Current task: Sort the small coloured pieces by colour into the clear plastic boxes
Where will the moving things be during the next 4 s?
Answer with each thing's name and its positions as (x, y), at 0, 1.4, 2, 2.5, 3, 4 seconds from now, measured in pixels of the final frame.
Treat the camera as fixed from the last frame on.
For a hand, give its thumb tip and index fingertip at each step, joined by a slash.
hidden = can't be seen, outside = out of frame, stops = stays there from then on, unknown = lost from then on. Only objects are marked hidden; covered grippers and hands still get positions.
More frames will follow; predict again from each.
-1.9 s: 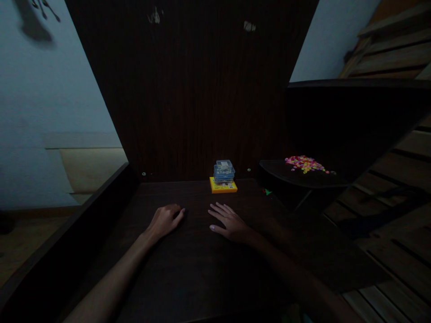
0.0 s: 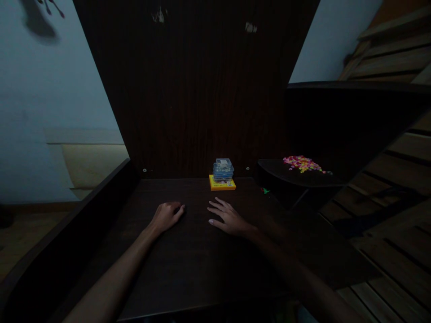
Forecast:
small clear plastic box with white label: (223, 162) (218, 166) (192, 204) (187, 201) (188, 203) (192, 197)
left hand: (185, 207)/(181, 215) (184, 204)/(184, 207) (194, 212)/(191, 196) (194, 208)/(191, 195) (195, 208)/(192, 196) (191, 203)/(186, 192)
right hand: (211, 223)/(207, 209) (216, 171)/(215, 162) (194, 211)/(188, 200) (199, 210)/(190, 200) (198, 209)/(191, 200) unknown

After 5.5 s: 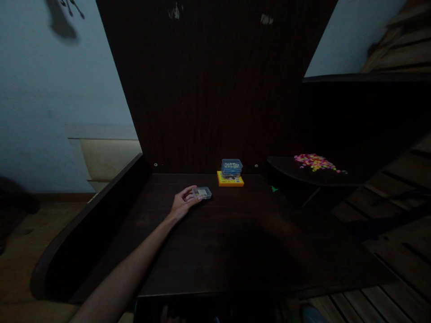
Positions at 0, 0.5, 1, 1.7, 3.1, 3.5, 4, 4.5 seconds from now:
small clear plastic box with white label: (202, 193) (202, 193) (202, 194) (197, 197) (162, 179) (160, 180) (168, 183) (173, 183)
left hand: (203, 198)/(197, 187) (202, 198)/(196, 187) (202, 201)/(197, 187) (201, 203)/(198, 190) (168, 185)/(159, 175) (162, 189)/(158, 176) (164, 192)/(167, 182) (161, 194)/(169, 183)

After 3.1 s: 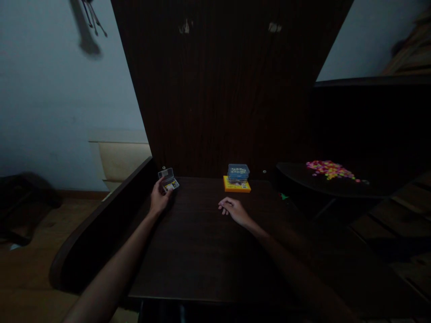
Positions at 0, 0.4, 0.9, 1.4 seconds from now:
small clear plastic box with white label: (169, 181) (167, 183) (174, 185) (179, 186)
left hand: (174, 188)/(166, 177) (168, 192)/(165, 179) (170, 195)/(173, 184) (167, 196)/(175, 186)

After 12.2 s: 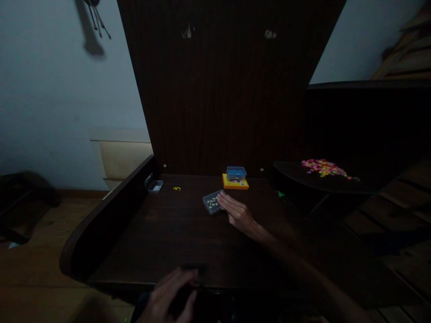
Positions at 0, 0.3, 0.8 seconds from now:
right hand: (230, 207)/(215, 199) (226, 211)/(213, 201) (222, 214)/(216, 198)

